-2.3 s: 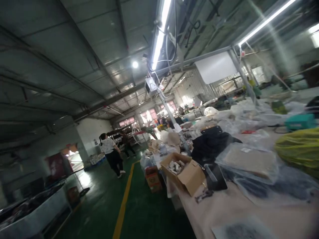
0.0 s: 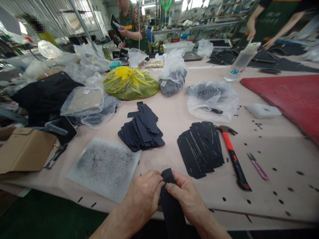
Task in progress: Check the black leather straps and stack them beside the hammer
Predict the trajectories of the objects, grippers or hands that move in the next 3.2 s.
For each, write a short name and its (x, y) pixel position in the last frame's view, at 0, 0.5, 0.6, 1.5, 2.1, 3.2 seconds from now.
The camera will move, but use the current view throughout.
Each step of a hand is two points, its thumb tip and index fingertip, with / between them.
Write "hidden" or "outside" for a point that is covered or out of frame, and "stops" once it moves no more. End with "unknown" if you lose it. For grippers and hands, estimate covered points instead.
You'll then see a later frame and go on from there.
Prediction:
black leather strap: (172, 204) (175, 208) (176, 208) (177, 185) (174, 182) (181, 214)
left hand: (161, 182)/(166, 185) (163, 186)/(170, 189) (164, 186)/(171, 188) (99, 183)/(97, 182) (151, 175)/(152, 188) (166, 187)/(173, 190)
right hand: (165, 187)/(162, 184) (169, 187)/(168, 191) (171, 187)/(170, 191) (184, 166)/(183, 160) (199, 173)/(199, 169) (174, 194)/(175, 199)

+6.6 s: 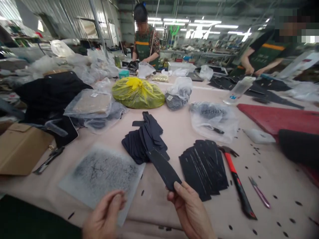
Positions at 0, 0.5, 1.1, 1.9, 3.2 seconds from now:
black leather strap: (165, 170) (179, 189) (197, 213) (198, 199) (204, 238)
left hand: (120, 195)/(118, 193) (177, 181)/(172, 193) (204, 215)/(197, 222) (177, 201)/(177, 207) (185, 207)/(192, 208)
right hand: (175, 183)/(173, 182) (190, 208)/(183, 209) (200, 200)/(192, 197) (210, 191)/(208, 184) (193, 215)/(191, 220)

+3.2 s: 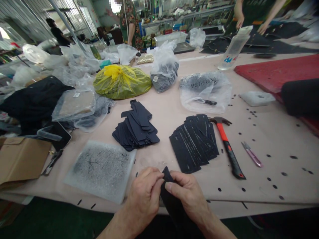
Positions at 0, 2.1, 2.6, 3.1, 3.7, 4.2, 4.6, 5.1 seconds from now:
black leather strap: hidden hidden hidden hidden hidden (143, 119) (142, 125) (147, 138)
stack of black leather straps with pale streaks: (194, 142) hidden (197, 119) (198, 127) stops

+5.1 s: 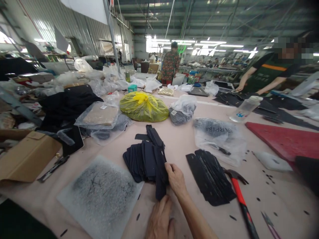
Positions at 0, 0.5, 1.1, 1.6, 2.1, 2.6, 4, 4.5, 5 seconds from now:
black leather strap: (161, 174) (191, 187) (205, 224) (198, 228) outside outside outside outside (201, 236)
left hand: (168, 224)/(172, 202) (176, 203)/(178, 204) (191, 204)/(187, 215) (187, 209)/(182, 220) outside (181, 226)/(189, 217) outside (157, 200)/(159, 196) (173, 238)/outside
right hand: (167, 163)/(165, 168) (190, 184)/(184, 193) outside outside (197, 231)/(192, 229) (191, 237)/(185, 218) outside (198, 238)/(193, 233) (208, 223)/(210, 216)

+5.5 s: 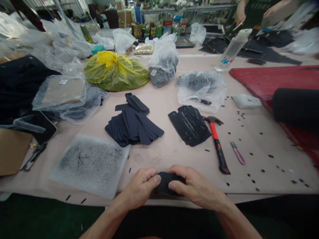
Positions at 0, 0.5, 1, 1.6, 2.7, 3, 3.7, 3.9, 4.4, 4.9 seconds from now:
black leather strap: (167, 183) (174, 199) (174, 200) (169, 206) (182, 141) stops
black leather strap: hidden hidden hidden hidden (149, 122) (163, 130) (157, 157) (156, 158) (153, 159) (154, 158)
left hand: (161, 176)/(154, 188) (160, 175)/(164, 175) (162, 177)/(167, 179) (157, 180)/(159, 185) unknown
right hand: (176, 180)/(173, 178) (167, 181)/(166, 182) (169, 180)/(166, 182) (163, 183)/(170, 191) (163, 134)/(158, 134) (167, 135)/(166, 139) (160, 171)/(160, 172) (160, 173)/(160, 173) (155, 176)/(153, 176) (159, 174)/(158, 180)

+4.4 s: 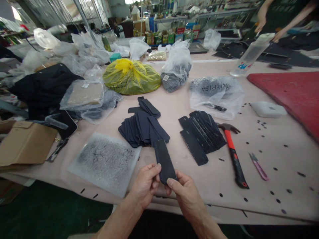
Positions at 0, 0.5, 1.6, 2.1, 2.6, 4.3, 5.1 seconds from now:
black leather strap: (165, 162) (165, 161) hidden hidden (167, 167) (167, 181) (176, 200)
left hand: (162, 165)/(157, 173) (162, 176)/(166, 176) unknown
right hand: (167, 180)/(164, 180) (171, 178)/(169, 184) unknown

